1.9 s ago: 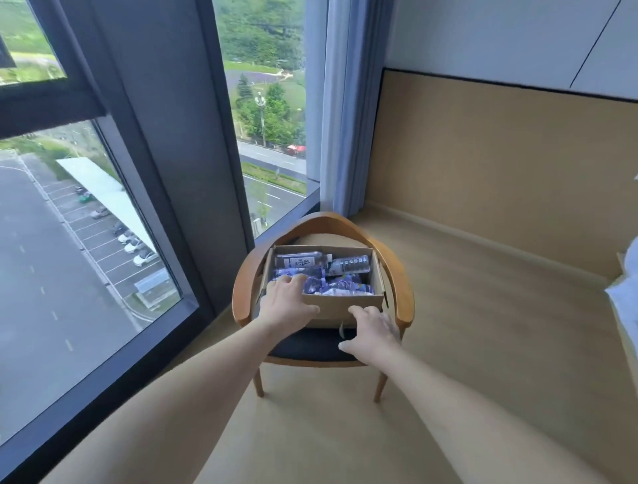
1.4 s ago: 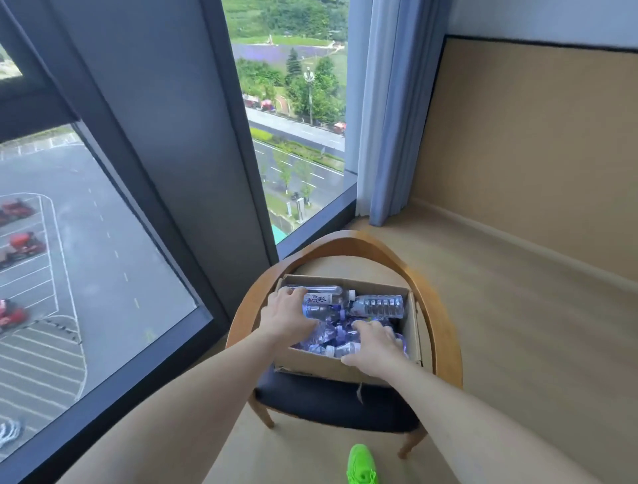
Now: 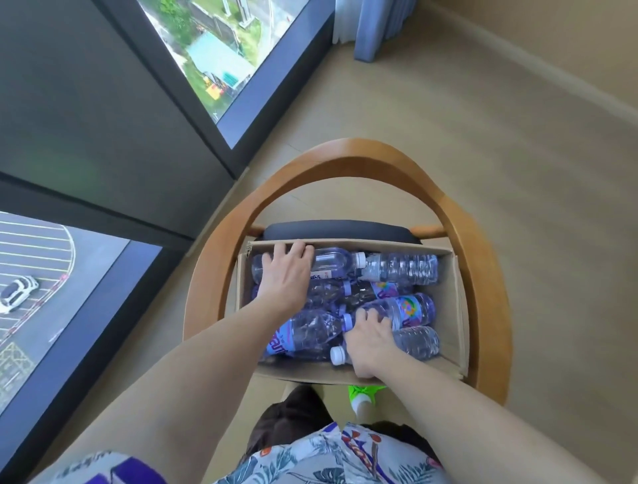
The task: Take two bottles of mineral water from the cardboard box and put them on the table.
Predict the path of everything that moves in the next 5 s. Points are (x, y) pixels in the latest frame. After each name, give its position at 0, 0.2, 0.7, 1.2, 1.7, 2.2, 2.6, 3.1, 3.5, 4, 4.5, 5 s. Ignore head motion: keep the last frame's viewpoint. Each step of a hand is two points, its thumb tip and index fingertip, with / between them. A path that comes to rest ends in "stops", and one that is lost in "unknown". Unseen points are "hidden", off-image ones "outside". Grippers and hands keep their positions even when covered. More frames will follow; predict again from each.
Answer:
clear water bottle with white cap and white label: (315, 263) (315, 263) (319, 272) (324, 284) (357, 275) (403, 254) (554, 247) outside hidden hidden hidden hidden
clear water bottle with white cap and red label: (397, 345) (397, 345) (401, 350) (401, 349) (407, 347) (490, 336) (615, 386) outside hidden hidden hidden hidden
left hand: (299, 287)/(305, 252) (300, 284)/(307, 252) (308, 292)/(313, 256) (312, 317)/(315, 280) (362, 321)/(347, 293) (450, 291)/(419, 220) outside/(614, 208) unknown
right hand: (364, 355)/(360, 341) (363, 359)/(359, 344) (372, 366)/(362, 355) (372, 366)/(353, 350) (400, 378)/(390, 334) (590, 251)/(558, 291) outside unknown

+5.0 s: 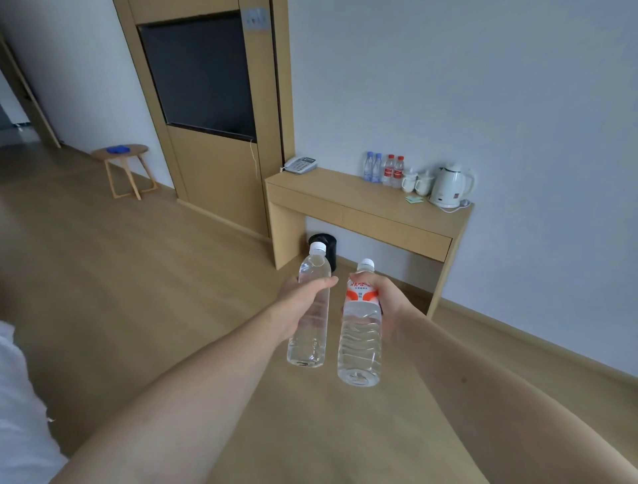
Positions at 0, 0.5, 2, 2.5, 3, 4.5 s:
clear water bottle with white cap and white label: (310, 307) (317, 219) (323, 157) (337, 158) (342, 160) (351, 158)
clear water bottle with white cap and red label: (361, 325) (352, 235) (341, 166) (351, 166) (353, 163) (359, 161)
left hand: (340, 280)/(324, 282) (337, 198)/(325, 203) (329, 137)/(329, 151) (344, 146)/(339, 148) (348, 150)/(342, 153) (355, 144)/(350, 142)
right hand: (351, 280)/(354, 292) (343, 202)/(345, 212) (338, 144)/(337, 152) (349, 145)/(351, 152) (350, 149)/(355, 151) (358, 147)/(366, 141)

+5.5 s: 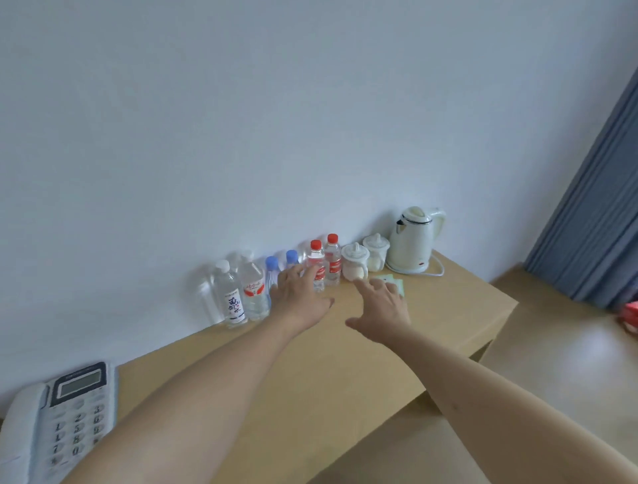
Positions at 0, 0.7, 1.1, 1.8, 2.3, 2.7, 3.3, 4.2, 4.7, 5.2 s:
left hand: (333, 297)/(315, 266) outside outside unknown
right hand: (345, 320)/(355, 280) outside outside unknown

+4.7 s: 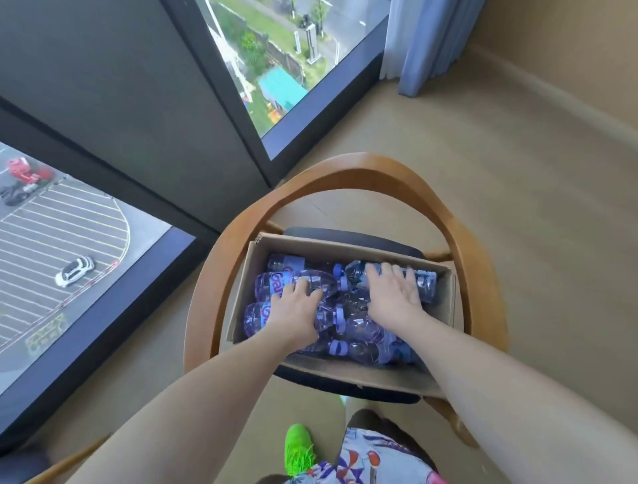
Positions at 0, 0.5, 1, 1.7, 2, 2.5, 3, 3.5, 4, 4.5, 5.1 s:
purple-tinted water bottle with colorful label: (294, 318) (294, 318) (308, 313) (334, 351) outside hidden hidden hidden hidden hidden hidden
ribbed clear water bottle with blue cap: (389, 280) (384, 291) (378, 303) (429, 367) outside hidden hidden hidden hidden hidden hidden
left hand: (311, 329)/(318, 291) (290, 334)/(314, 295) (314, 330)/(308, 292) (409, 348)/(385, 322) outside unknown
right hand: (371, 305)/(369, 268) (369, 310)/(373, 274) (360, 314)/(384, 288) (414, 325)/(416, 321) outside unknown

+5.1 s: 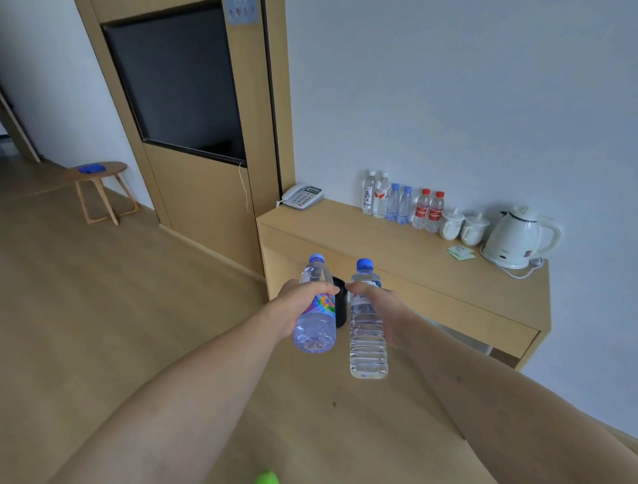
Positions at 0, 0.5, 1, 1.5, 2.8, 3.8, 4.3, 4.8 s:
purple-tinted water bottle with colorful label: (316, 306) (287, 225) (297, 205) (317, 188) (336, 179) (340, 178) (339, 177) (335, 172)
ribbed clear water bottle with blue cap: (367, 320) (319, 236) (319, 207) (338, 186) (344, 174) (349, 175) (348, 174) (345, 171)
left hand: (342, 291)/(323, 292) (305, 209)/(301, 224) (310, 195)/(306, 206) (329, 177)/(322, 185) (347, 182)/(343, 178) (350, 179)/(345, 176) (345, 178)/(345, 176) (348, 169)/(351, 166)
right hand: (344, 288)/(354, 296) (310, 218)/(322, 229) (315, 189)/(319, 204) (335, 175)/(338, 184) (349, 179)/(356, 174) (357, 179)/(361, 174) (356, 177)/(361, 174) (354, 172)/(360, 170)

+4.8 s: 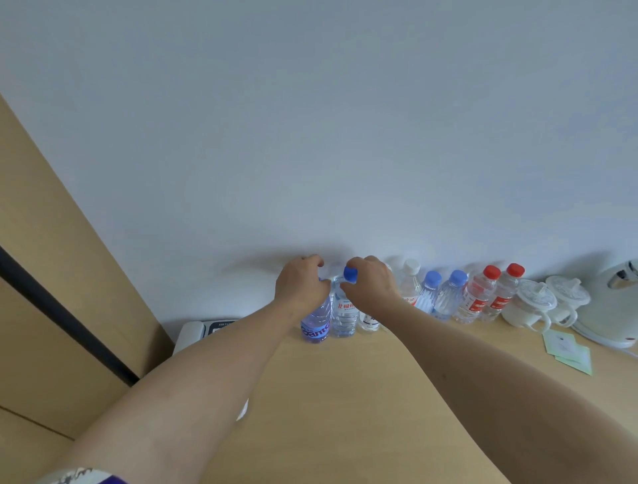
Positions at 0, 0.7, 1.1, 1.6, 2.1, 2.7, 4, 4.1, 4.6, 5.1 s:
purple-tinted water bottle with colorful label: (316, 312) (333, 307) hidden hidden hidden hidden hidden hidden hidden hidden
ribbed clear water bottle with blue cap: (345, 304) (367, 295) hidden hidden hidden hidden hidden hidden hidden hidden
left hand: (325, 278)/(319, 261) (510, 308)/(506, 284) outside unknown
right hand: (346, 282)/(349, 268) (529, 333)/(536, 313) outside unknown

